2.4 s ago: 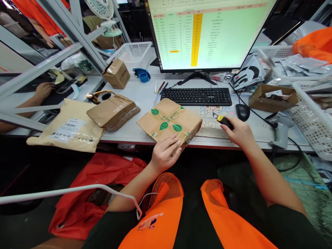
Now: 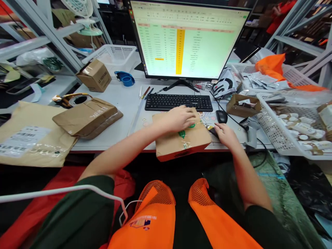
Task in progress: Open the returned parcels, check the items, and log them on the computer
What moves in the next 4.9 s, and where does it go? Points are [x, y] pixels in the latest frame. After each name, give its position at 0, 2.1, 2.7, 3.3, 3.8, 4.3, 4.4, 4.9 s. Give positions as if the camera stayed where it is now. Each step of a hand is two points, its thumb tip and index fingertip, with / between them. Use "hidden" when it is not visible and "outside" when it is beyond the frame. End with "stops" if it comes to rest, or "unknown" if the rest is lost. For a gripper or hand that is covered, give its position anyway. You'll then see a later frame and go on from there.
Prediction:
cardboard box with green leaf tape: [181, 135] [175, 132] [168, 127] [171, 124] [160, 116] stops
yellow and black utility knife: [213, 131] [215, 143] stops
white Sbeauty product box: hidden [178, 133] [172, 129] [176, 128] [164, 119] [224, 160] [238, 169] [204, 151]
grey barcode scanner: [251, 133] [251, 133] [251, 133] [251, 133] [251, 133] [251, 133] [251, 133] [266, 145]
left hand: [194, 124]/[192, 123] [134, 142]/[134, 146] [167, 131]/[160, 117] [170, 129]/[159, 109] [136, 143]/[145, 138] unknown
right hand: [214, 127]/[213, 125] [204, 120]/[196, 112] [198, 146]/[198, 139] [193, 152]/[198, 142] [215, 140]/[208, 125] unknown

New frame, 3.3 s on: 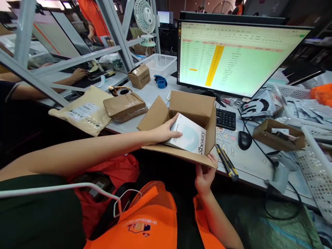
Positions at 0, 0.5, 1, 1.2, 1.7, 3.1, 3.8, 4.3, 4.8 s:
cardboard box with green leaf tape: [184, 130] [180, 118] stops
white Sbeauty product box: [188, 135] [174, 122] [227, 186] [243, 205] [210, 168] hidden hidden [165, 175] [163, 174]
grey barcode scanner: [282, 173] [282, 173] [282, 173] [282, 173] [299, 194] [273, 166] stops
left hand: [181, 135]/[178, 114] [146, 136]/[153, 134] unknown
right hand: [198, 165]/[206, 157] [224, 160]/[222, 143] unknown

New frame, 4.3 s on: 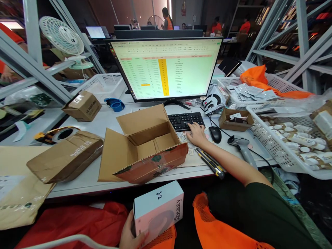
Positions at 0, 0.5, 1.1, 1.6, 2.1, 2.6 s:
white Sbeauty product box: [158, 213] [156, 215] [160, 213] [153, 217] [117, 228] [143, 231]
left hand: [145, 228]/[142, 203] [143, 228]/[137, 209] [147, 228]/[141, 208] [136, 235]/[130, 213] outside/[99, 217] outside/[104, 220]
right hand: [186, 132]/[187, 124] [174, 123]/[176, 116] [183, 133]/[183, 127] [184, 133]/[184, 128] [192, 130]/[190, 123] [167, 229]/[168, 189]

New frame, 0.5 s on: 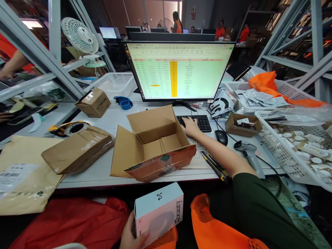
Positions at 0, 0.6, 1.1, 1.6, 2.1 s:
white Sbeauty product box: [159, 214] [163, 213] [156, 216] [123, 223] [149, 228]
left hand: [147, 225]/[140, 207] [151, 226]/[144, 206] [141, 232]/[133, 210] outside/[105, 210] outside/[112, 214]
right hand: [181, 124]/[182, 117] [189, 135]/[189, 128] [190, 134]/[190, 129] [199, 132]/[198, 125] [173, 228]/[174, 189]

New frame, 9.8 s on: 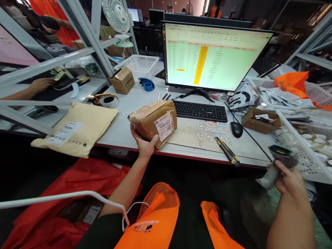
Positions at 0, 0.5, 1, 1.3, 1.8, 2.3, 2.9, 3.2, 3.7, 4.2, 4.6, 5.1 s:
yellow and black utility knife: [227, 151] [227, 151] [227, 151] [227, 151] [227, 151] [223, 145] [179, 138] [177, 134] [204, 125] [181, 128] [210, 122] [191, 140]
grey barcode scanner: [248, 157] [223, 158] [263, 154] [266, 139] [266, 145] stops
crumpled brown parcel with shipping label: [154, 122] [171, 123] [161, 120] [156, 123] [156, 115] [159, 115] [159, 116] [159, 117] [160, 119] [170, 128] [170, 127] [167, 133]
left hand: [159, 135]/[131, 124] [173, 136]/[149, 120] [157, 128]/[149, 104] [156, 125]/[164, 112] [171, 131]/[167, 115] [170, 133]/[170, 117] [168, 136]/[169, 116] [168, 136]/[169, 118] [156, 135]/[153, 119] [158, 149]/[166, 121] [165, 132]/[163, 121] [164, 119]/[171, 119]

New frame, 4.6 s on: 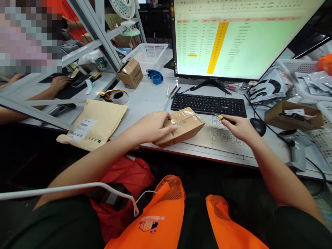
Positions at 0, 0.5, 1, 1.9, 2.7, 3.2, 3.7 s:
yellow and black utility knife: [226, 120] [202, 143] [203, 145] [238, 149] stops
crumpled brown parcel with shipping label: [179, 127] [176, 132] [170, 127] [179, 129] [177, 134] [169, 129] [175, 139]
left hand: [174, 132]/[171, 119] [172, 118]/[180, 116] [187, 149]/[184, 127] [183, 123]/[178, 117] [179, 124]/[176, 117] [167, 138]/[168, 133] [150, 148]/[149, 145]
right hand: [223, 120]/[223, 116] [198, 146]/[192, 135] [199, 149]/[195, 137] [196, 141]/[196, 127] [194, 141]/[199, 145] [192, 144]/[195, 146] unknown

